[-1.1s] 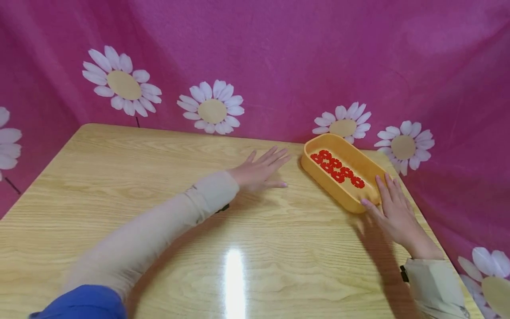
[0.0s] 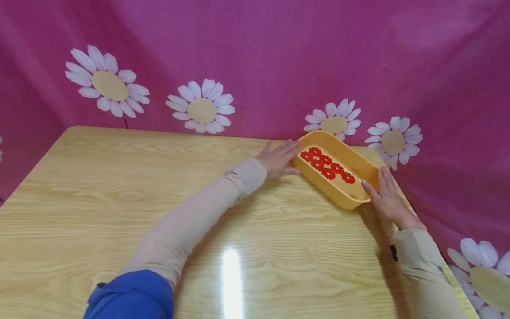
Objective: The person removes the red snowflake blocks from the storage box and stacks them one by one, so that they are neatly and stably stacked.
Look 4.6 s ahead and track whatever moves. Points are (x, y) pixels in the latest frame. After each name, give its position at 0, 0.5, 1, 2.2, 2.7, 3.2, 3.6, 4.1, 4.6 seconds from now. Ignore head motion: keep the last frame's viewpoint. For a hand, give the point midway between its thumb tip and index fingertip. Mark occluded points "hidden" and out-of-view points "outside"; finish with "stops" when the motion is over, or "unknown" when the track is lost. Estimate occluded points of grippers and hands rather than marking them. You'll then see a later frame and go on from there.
yellow plastic storage box: (337, 169) (324, 171) (306, 173) (265, 191) (253, 200) (247, 207) stops
left hand: (303, 159) (289, 166) (271, 177) (227, 227) (215, 243) (207, 255) stops
right hand: (370, 175) (359, 173) (344, 172) (303, 175) (293, 180) (288, 186) (288, 187) (276, 187) (265, 196)

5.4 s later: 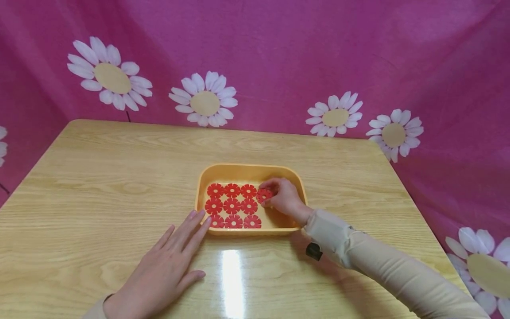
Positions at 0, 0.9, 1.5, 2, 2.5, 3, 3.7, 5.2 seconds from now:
red snowflake block: (265, 196) (274, 187) (325, 192) (322, 199) stops
red snowflake block: (252, 222) (252, 222) (252, 222) (252, 222) (252, 222) (252, 222) (252, 222) (261, 209)
right hand: (264, 193) (274, 185) (323, 188) (324, 195) (326, 189) (292, 188) (254, 218) (263, 208)

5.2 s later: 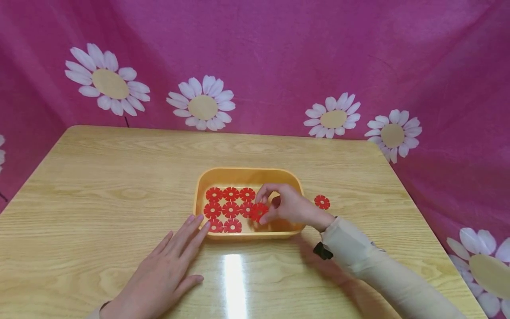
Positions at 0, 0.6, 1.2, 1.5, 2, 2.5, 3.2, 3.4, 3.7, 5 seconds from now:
red snowflake block: (259, 212) (314, 185) (323, 199) stops
red snowflake block: (247, 210) (247, 210) (247, 210) (247, 210) (247, 210) (247, 210) (247, 210) (248, 211) (248, 210) (264, 200)
right hand: (262, 211) (313, 182) (321, 196) (321, 197) (324, 193) (299, 183) (250, 204) (248, 207) (248, 208) (266, 199)

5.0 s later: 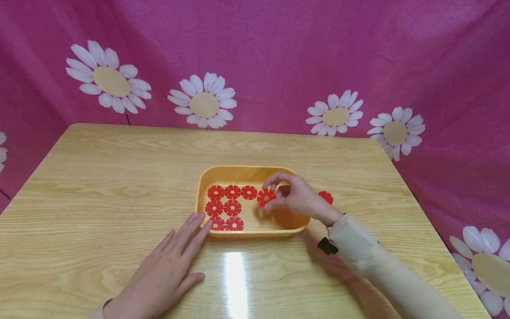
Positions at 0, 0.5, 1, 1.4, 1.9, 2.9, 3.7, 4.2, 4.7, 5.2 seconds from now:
red snowflake block: (266, 198) (325, 179) (326, 195) stops
red snowflake block: (249, 192) (249, 192) (249, 192) (249, 192) (249, 192) (249, 192) (249, 193) (249, 197) (256, 189) (313, 180)
right hand: (268, 196) (323, 177) (325, 190) (324, 191) (327, 187) (257, 187) (251, 192) (251, 195) (259, 189) (313, 178)

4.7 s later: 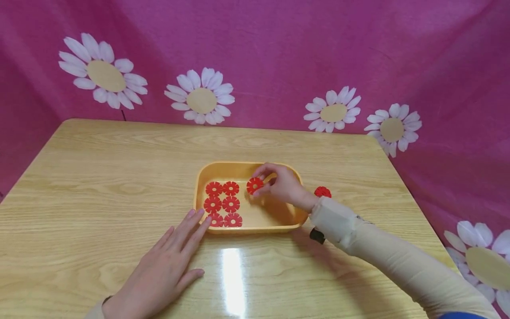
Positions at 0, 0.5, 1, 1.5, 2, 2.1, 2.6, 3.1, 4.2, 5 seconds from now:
red snowflake block: (255, 186) (312, 177) (324, 193) (322, 193) (322, 193) (322, 193) (322, 193) (322, 193) (322, 193) hidden
red snowflake block: (233, 221) (233, 221) (233, 221) (233, 221) (233, 221) (233, 221) (233, 221) (234, 219) (301, 171) (323, 190)
right hand: (257, 185) (312, 175) (324, 189) (324, 187) (293, 182) (280, 185) (235, 216) (236, 216) (302, 171) (323, 187)

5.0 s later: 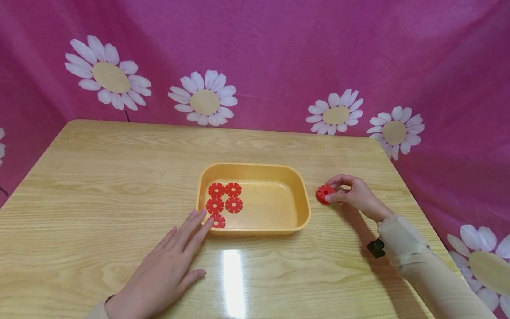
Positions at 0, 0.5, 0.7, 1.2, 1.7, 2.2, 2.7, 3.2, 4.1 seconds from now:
right hand: (326, 189) (326, 189) (328, 187) (305, 176) (260, 188) (243, 198) (237, 202) (236, 205) (242, 204)

